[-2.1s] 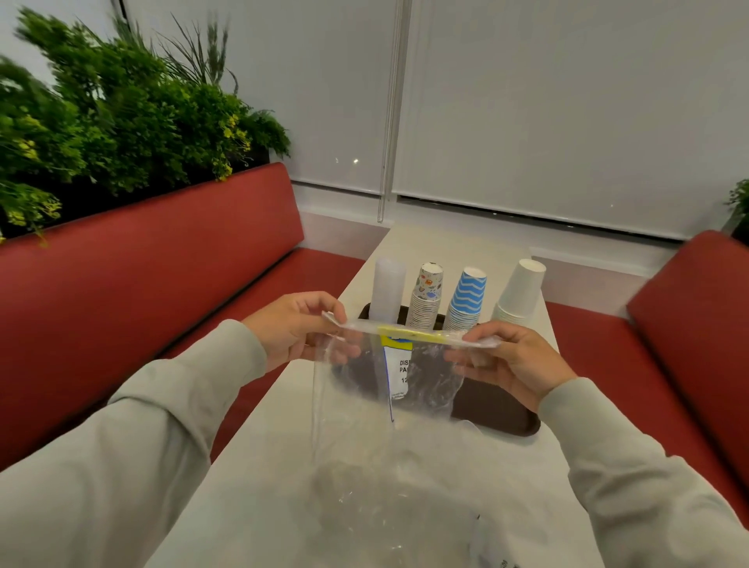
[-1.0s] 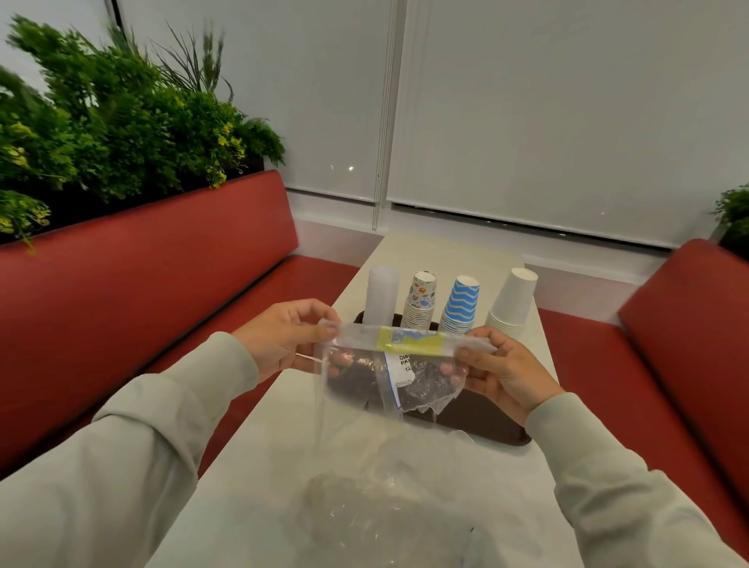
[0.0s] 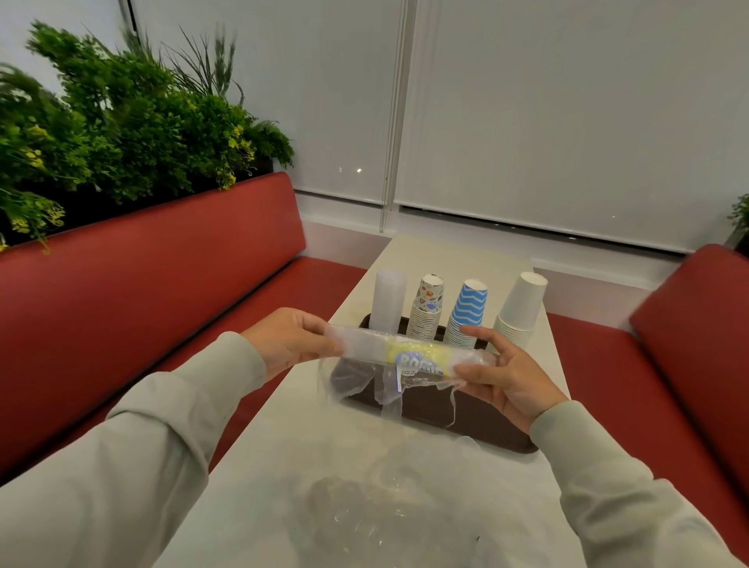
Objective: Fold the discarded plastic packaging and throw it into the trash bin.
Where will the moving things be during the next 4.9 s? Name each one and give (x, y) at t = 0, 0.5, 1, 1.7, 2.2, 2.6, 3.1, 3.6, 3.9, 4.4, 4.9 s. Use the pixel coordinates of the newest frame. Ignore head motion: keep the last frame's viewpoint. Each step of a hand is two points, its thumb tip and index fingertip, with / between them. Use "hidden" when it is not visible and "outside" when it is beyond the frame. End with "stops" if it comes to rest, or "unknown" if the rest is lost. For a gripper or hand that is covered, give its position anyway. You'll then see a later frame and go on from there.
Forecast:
clear plastic wrapper with yellow and blue label: (400, 361) (407, 351) (402, 368) (390, 383) (385, 384) (371, 352) (372, 352) (375, 366) (379, 361) (381, 360) (359, 382)
left hand: (343, 353)/(346, 345) (341, 345)/(352, 341) (352, 360)/(356, 335) (368, 379)/(371, 365) (385, 385)/(381, 383) (354, 370)/(355, 368) (355, 369)/(357, 366) (386, 375)/(380, 373) (373, 349)/(381, 370) (371, 358)/(355, 360) (356, 389)/(358, 385)
right hand: (458, 375)/(455, 337) (471, 362)/(460, 353) (447, 386)/(446, 371) (395, 387)/(393, 385) (386, 376)/(390, 362) (411, 381)/(403, 364) (377, 379)/(383, 378) (397, 376)/(367, 365) (394, 380)/(383, 373) (387, 369)/(381, 366) (359, 385)/(359, 383)

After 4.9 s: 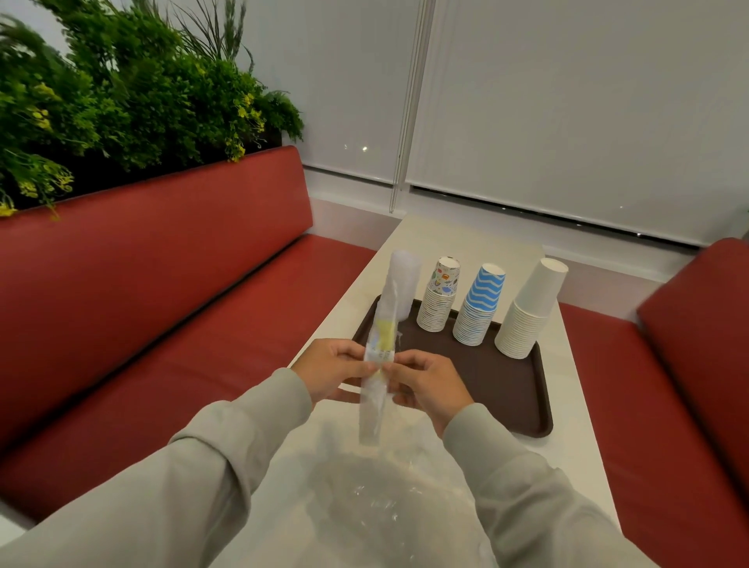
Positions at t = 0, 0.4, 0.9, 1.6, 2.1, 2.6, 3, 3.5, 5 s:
clear plastic wrapper with yellow and blue label: (379, 363) (367, 387) (351, 411) (355, 472) outside outside outside outside outside
left hand: (376, 370)/(378, 365) (366, 388)/(365, 387) (337, 392)/(353, 383) (329, 454)/(331, 432) outside outside outside outside outside
right hand: (380, 366)/(379, 363) (369, 369)/(368, 358) (360, 402)/(343, 398) (359, 484)/(372, 456) outside outside outside outside outside

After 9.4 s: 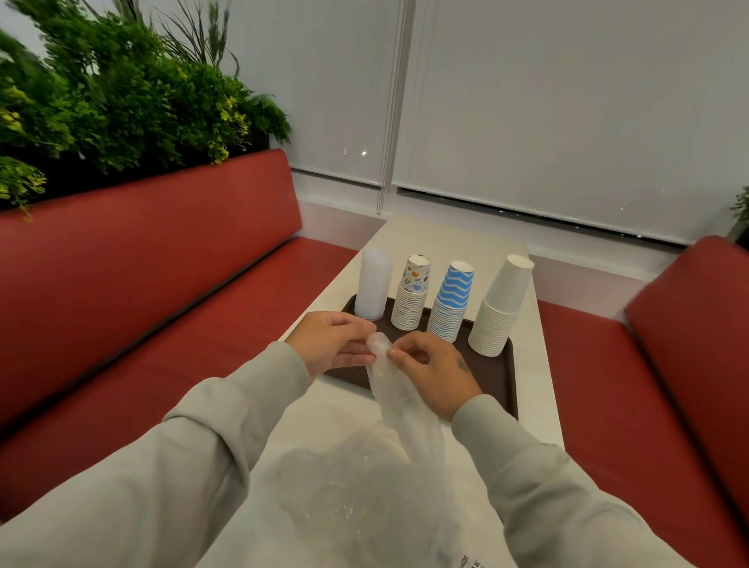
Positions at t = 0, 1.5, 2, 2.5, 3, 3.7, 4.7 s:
frosted translucent plastic sleeve: (407, 410) (408, 403) (392, 400) (406, 403) (399, 376) (398, 376) (405, 392)
left hand: (372, 330)/(375, 330) (382, 336)/(384, 329) (351, 312)/(351, 320) (368, 338)/(368, 330) (359, 327)/(368, 325) (391, 320)/(383, 316) (383, 316)/(388, 316)
right hand: (388, 352)/(388, 353) (380, 350)/(389, 333) (390, 354)/(387, 360) (389, 360)/(395, 355) (408, 370)/(407, 358) (393, 380)/(414, 372) (390, 324)/(401, 326)

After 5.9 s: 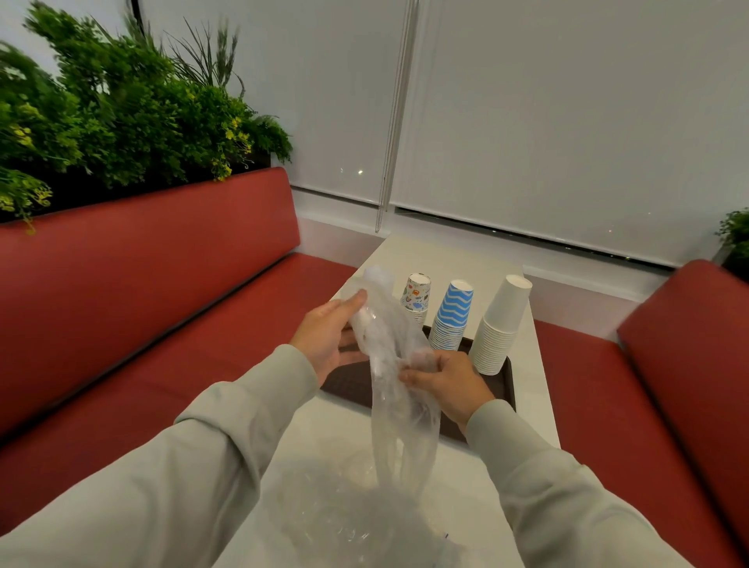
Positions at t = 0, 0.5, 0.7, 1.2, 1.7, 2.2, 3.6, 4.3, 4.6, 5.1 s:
frosted translucent plastic sleeve: (401, 392) (386, 395) (392, 400) (397, 410) (389, 408) (386, 409) (354, 397) (359, 391) (371, 392) (376, 393)
left hand: (368, 295)/(375, 308) (385, 353)/(388, 341) (398, 342)/(399, 344) (387, 338)/(394, 327) (385, 354)/(386, 331) (381, 355)/(386, 336) (381, 351)/(385, 333) (391, 342)/(390, 329) (390, 359)/(393, 338) (390, 340)/(394, 338)
right hand: (396, 374)/(396, 366) (397, 329)/(396, 318) (393, 330)/(391, 319) (414, 349)/(398, 340) (388, 353)/(399, 335) (397, 346)/(394, 334) (406, 357)/(394, 351) (389, 356)/(395, 347) (401, 350)/(405, 339) (406, 366)/(391, 355)

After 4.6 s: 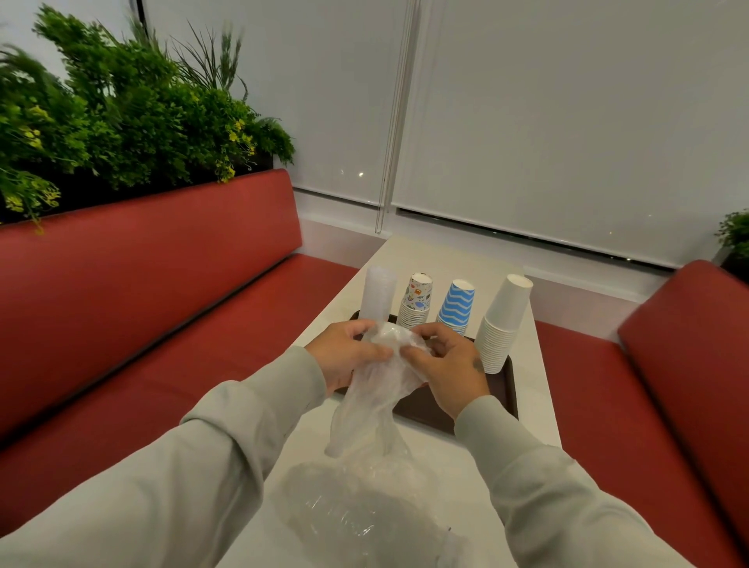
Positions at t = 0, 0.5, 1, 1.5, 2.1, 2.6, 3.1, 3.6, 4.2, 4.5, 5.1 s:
frosted translucent plastic sleeve: (374, 386) (379, 387) (375, 382) (380, 379) (383, 361) (382, 355) (389, 359) (380, 391) outside outside outside
left hand: (394, 354)/(396, 334) (394, 336)/(397, 334) (389, 361)/(385, 335) (394, 353)/(397, 345) (381, 364)/(380, 350) (379, 364)/(382, 332) (383, 371)/(386, 345) (379, 388)/(377, 376) outside outside outside
right hand: (404, 346)/(408, 335) (409, 362)/(394, 350) (388, 362)/(392, 351) (401, 366)/(391, 356) (394, 355)/(393, 344) (388, 358)/(389, 339) (390, 364)/(393, 346) (384, 394)/(383, 377) outside outside outside

